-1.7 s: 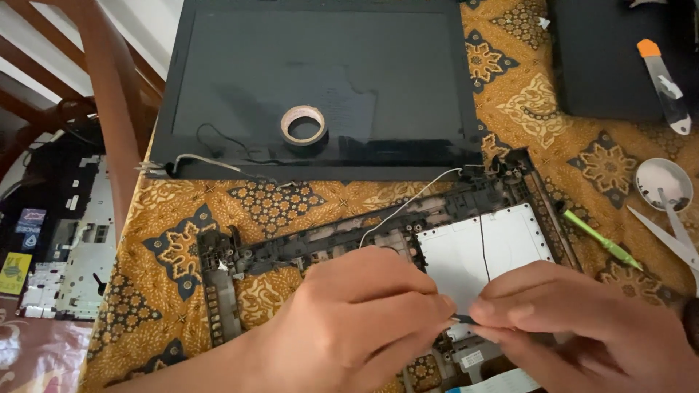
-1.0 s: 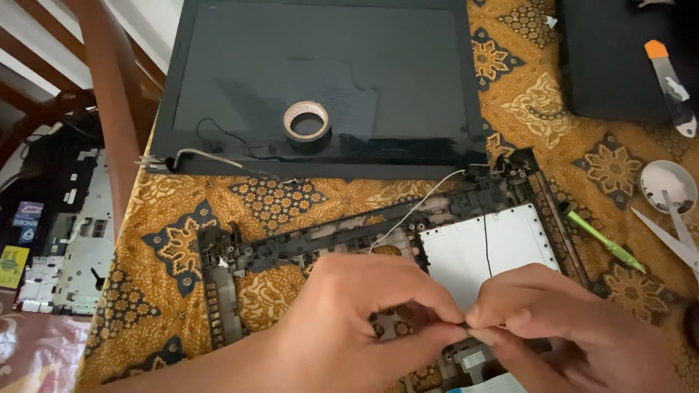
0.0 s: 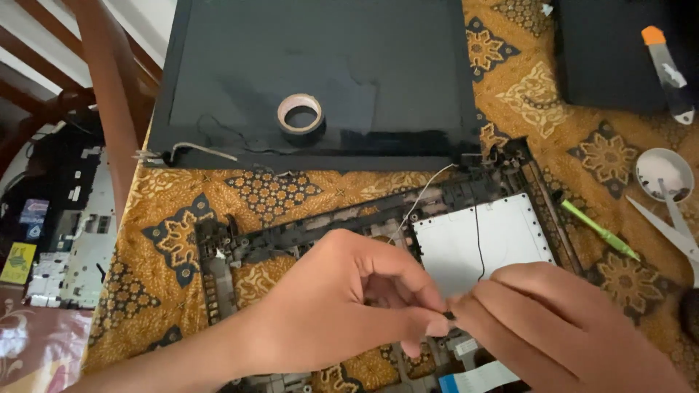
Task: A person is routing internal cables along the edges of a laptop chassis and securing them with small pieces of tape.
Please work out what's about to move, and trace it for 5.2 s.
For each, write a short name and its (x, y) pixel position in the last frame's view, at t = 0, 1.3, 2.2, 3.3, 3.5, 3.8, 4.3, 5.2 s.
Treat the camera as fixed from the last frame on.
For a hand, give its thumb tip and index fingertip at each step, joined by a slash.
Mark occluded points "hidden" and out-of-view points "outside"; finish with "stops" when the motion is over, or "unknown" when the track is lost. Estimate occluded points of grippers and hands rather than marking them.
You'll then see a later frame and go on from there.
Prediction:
thin white cable: (399, 229) (359, 222) (388, 212) (381, 208) (382, 211) (381, 208) (380, 211) (335, 158)
thin black cable: (481, 251) (479, 225) (481, 250) (481, 248) (482, 248) (483, 248) (482, 251) (491, 275)
left hand: (442, 317)/(447, 317) (425, 274)/(410, 290) (444, 300)/(437, 288) (454, 298)/(448, 290) (450, 291)/(445, 287) (441, 307)/(448, 290) (456, 299)/(447, 297) (220, 141)/(231, 139)
right hand: (479, 354)/(452, 304) (450, 303)/(442, 295) (507, 301)/(487, 272) (478, 309)/(464, 285) (475, 311)/(463, 285) (479, 316)/(468, 286) (494, 329)/(474, 298) (530, 236)/(530, 217)

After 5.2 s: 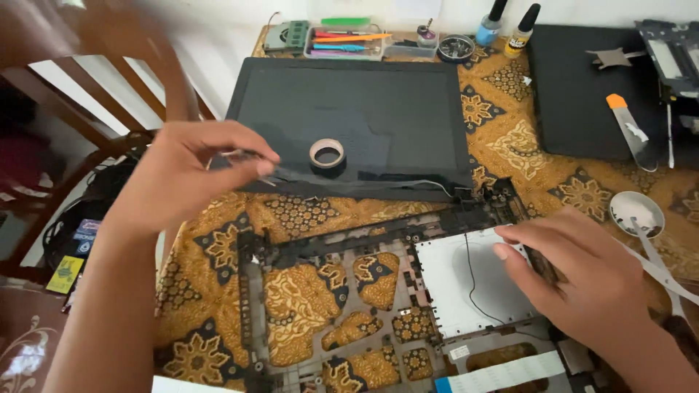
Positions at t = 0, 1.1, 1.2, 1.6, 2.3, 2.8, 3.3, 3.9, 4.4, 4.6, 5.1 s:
roll of black tape: (327, 155) (327, 155) (327, 155) (327, 155) (316, 157) (395, 92) outside (692, 246) (682, 255) stops
thin white cable: (349, 183) (410, 191) (400, 184) (332, 173) (332, 173) (332, 173) (332, 173) (332, 173) (332, 173) (358, 180) (362, 195)
thin black cable: (473, 282) (482, 135) (478, 134) hidden hidden hidden hidden hidden hidden hidden hidden
left hand: (269, 162)/(277, 162) (407, 180)/(412, 170) (401, 166)/(406, 157) (319, 102)/(325, 92) (224, 130)/(252, 143) (212, 128)/(241, 150) (237, 131)/(262, 151) (278, 146)/(300, 144) (372, 214)/(373, 172) (358, 206)/(357, 192) (351, 189)/(343, 184)
right hand: (503, 249)/(502, 233) (476, 130)/(460, 137) (482, 116)/(463, 118) (448, 132)/(442, 118) (311, 153)/(310, 130) (418, 86)/(404, 62) outside (632, 224)/(623, 204) (505, 230)/(497, 203) (521, 233)/(514, 195) (531, 266)/(525, 204)

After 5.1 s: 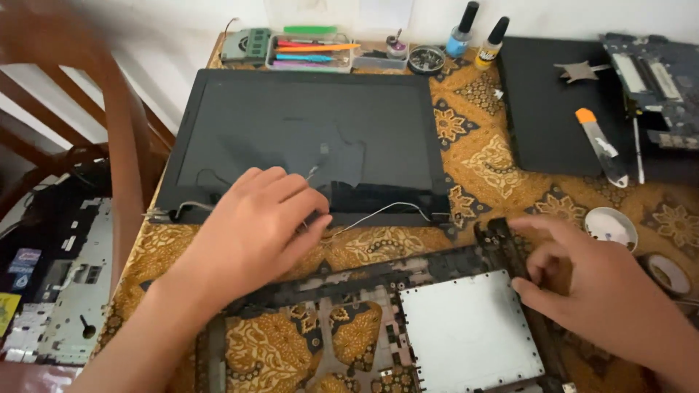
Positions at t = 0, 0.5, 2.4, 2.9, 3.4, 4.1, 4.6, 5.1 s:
black laptop bottom chassis: (388, 351) (411, 366) (335, 336) (333, 332) (331, 327) (350, 332) (335, 318) (329, 313)
left hand: (327, 219)/(319, 213) (281, 327)/(290, 273) (183, 245)/(209, 221) unknown
right hand: (517, 287)/(508, 222) (541, 296)/(538, 232) (483, 265)/(492, 216) (538, 337)/(521, 311) outside/(567, 380) (528, 365)/(560, 347) (672, 282)/(679, 278) outside

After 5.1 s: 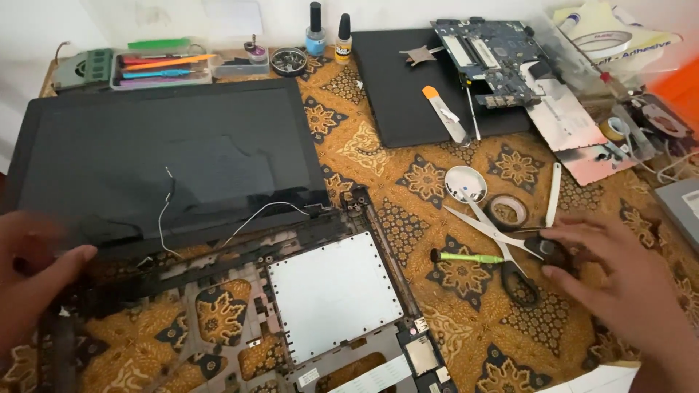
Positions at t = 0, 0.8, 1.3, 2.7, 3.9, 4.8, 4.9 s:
black laptop bottom chassis: (257, 333) (254, 331) (251, 328) (250, 317) (261, 322) (254, 299) (256, 298)
black-handled scissors: (506, 242) (617, 206) (641, 227) (626, 257) (626, 257) hidden hidden
small dark screw: hidden hidden hidden hidden hidden (264, 141) (251, 162)
left hand: (90, 250)/(63, 238) (103, 245)/(72, 230) (119, 231)/(96, 218) (117, 238)/(96, 225) (130, 247)/(104, 244) (151, 244)/(110, 257) (151, 243)/(110, 258)
right hand: (546, 273)/(545, 230) (649, 247)/(678, 214) (667, 268)/outside (605, 188)/(602, 190) (607, 162)/(609, 155) (271, 150)/(247, 68) (262, 167)/(233, 84)

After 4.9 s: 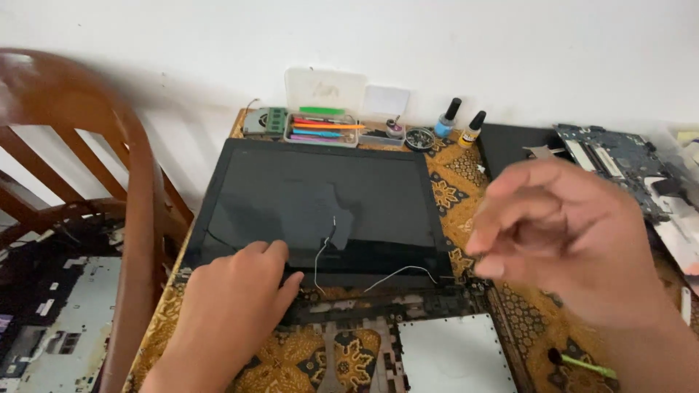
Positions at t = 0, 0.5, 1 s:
small dark screw: (475, 258) (491, 321) (532, 376)
right hand: (477, 262)/(480, 198) (504, 322)/(510, 247) (526, 353)/(526, 260)

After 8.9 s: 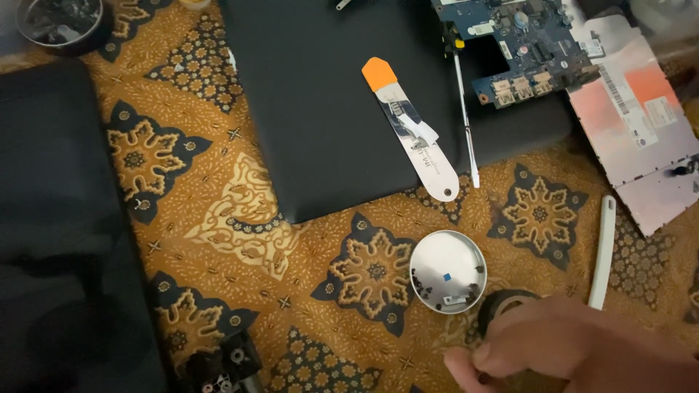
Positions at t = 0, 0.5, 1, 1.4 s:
black laptop bottom chassis: (224, 371) (224, 371) outside outside
right hand: (477, 386)/outside (483, 385)/(474, 354) (388, 293)/(376, 276) (170, 66)/(170, 62)

